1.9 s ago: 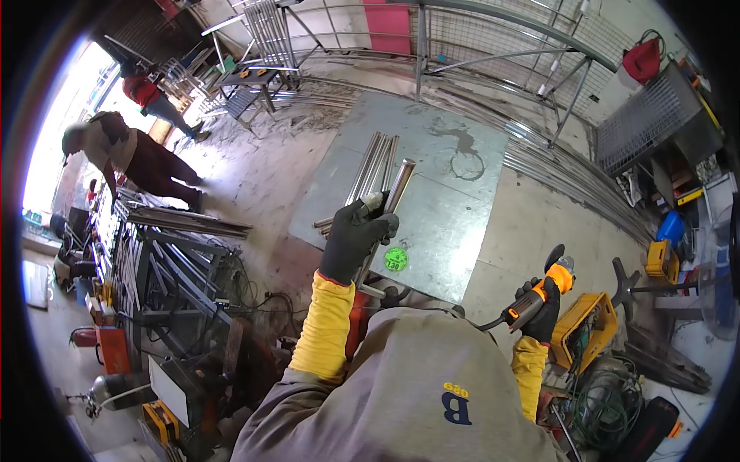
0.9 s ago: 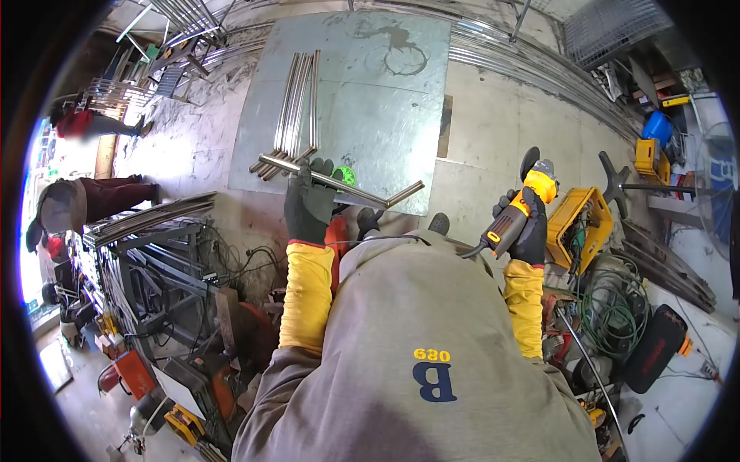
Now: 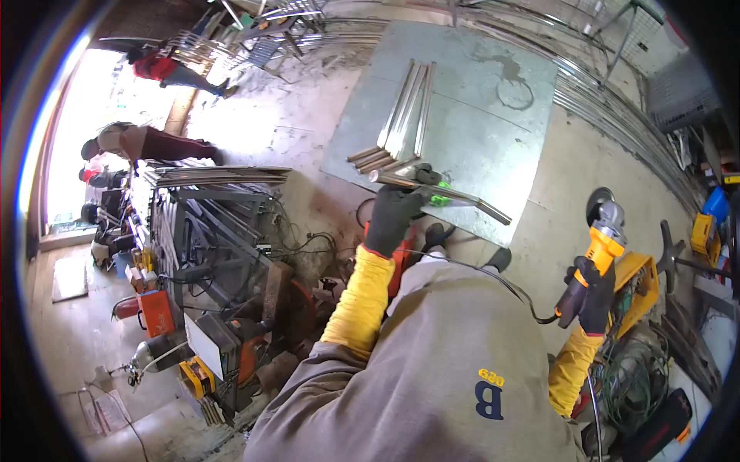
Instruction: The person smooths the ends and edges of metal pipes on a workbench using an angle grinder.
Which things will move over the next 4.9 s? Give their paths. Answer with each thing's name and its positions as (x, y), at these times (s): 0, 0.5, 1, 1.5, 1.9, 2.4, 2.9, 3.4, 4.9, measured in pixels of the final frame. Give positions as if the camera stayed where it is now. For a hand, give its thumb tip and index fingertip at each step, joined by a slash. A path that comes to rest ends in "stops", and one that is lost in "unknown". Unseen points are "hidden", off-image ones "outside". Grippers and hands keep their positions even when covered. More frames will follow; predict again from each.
bent steel pipe: (444, 192) (450, 210) (463, 215) (466, 216) (477, 211) stops
yellow angle grinder: (601, 249) (558, 272) (532, 290) (526, 288) (525, 286) (526, 280) stops
left hand: (420, 187)/(423, 167) (422, 217)/(428, 199) (434, 221)/(437, 214) (434, 230)/(436, 219) (444, 223)/(449, 215) (446, 207)/(452, 204) (444, 209)/(451, 204) (446, 202)/(450, 197) (442, 199)/(447, 192)
right hand: (585, 260)/(591, 250) (543, 278)/(552, 266) (512, 297)/(531, 288) (507, 298)/(525, 290) (506, 296)/(527, 284) (507, 292)/(528, 278) (509, 289)/(529, 272) stops

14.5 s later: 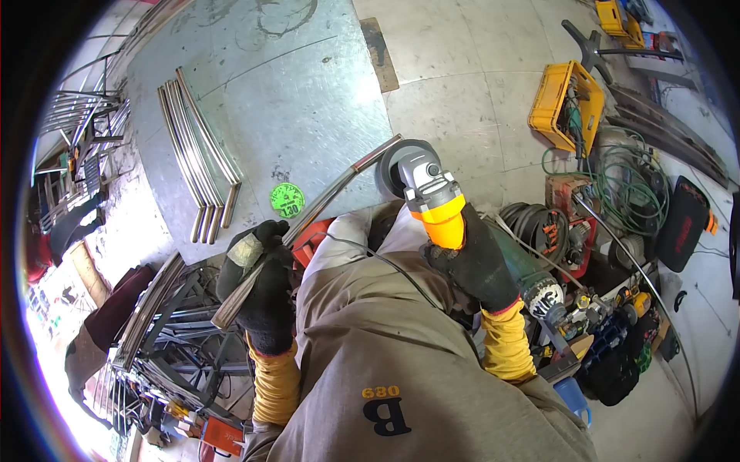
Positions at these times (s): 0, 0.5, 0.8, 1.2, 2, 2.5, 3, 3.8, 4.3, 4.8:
bent steel pipe: (313, 209) (314, 208) (311, 207) (311, 207) (312, 207) (311, 208) (308, 205) (306, 202) (307, 203) (297, 194)
left hand: (274, 249)/(273, 230) (270, 247)/(269, 225) (269, 245)/(271, 231) (265, 240)/(266, 225) (267, 243)/(266, 221) (270, 244)/(270, 225) (265, 238)/(266, 218) (258, 234)/(260, 212) (260, 235)/(263, 214) (245, 232)/(252, 198)

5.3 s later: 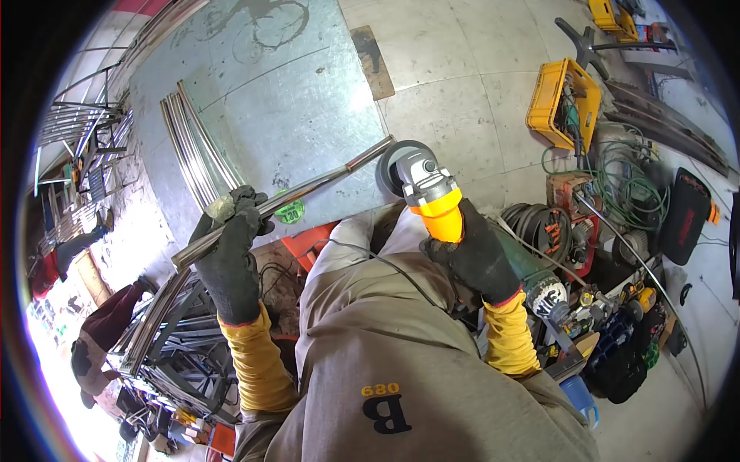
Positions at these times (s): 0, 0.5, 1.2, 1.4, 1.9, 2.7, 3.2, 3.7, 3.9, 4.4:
bent steel pipe: (294, 193) (288, 185) (289, 184) (296, 193) (296, 192) (299, 195) (301, 201) (306, 205) stops
left hand: (247, 219)/(253, 208) (235, 202)/(244, 183) (235, 202)/(243, 185) (244, 215)/(249, 199) (242, 216)/(249, 197) (250, 222)/(252, 204) (259, 229)/(258, 210) (267, 234)/(268, 218) (272, 240)/(269, 222) (270, 238)/(272, 222)

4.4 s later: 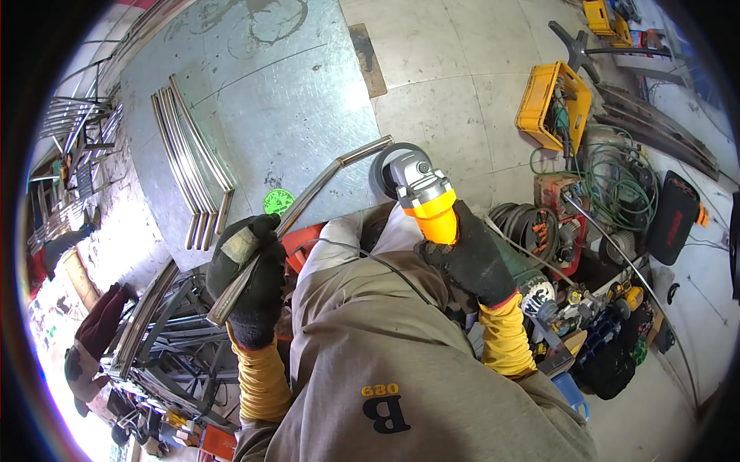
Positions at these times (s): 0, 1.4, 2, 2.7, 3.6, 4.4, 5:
bent steel pipe: (301, 206) (302, 206) (311, 210) (304, 211) (301, 206) (283, 192) (285, 184)
left hand: (264, 237)/(266, 221) (274, 243)/(268, 225) (287, 257)/(287, 245) (280, 251)/(280, 237) (275, 250)/(270, 227) (232, 212)/(243, 201) (228, 199)/(225, 184)

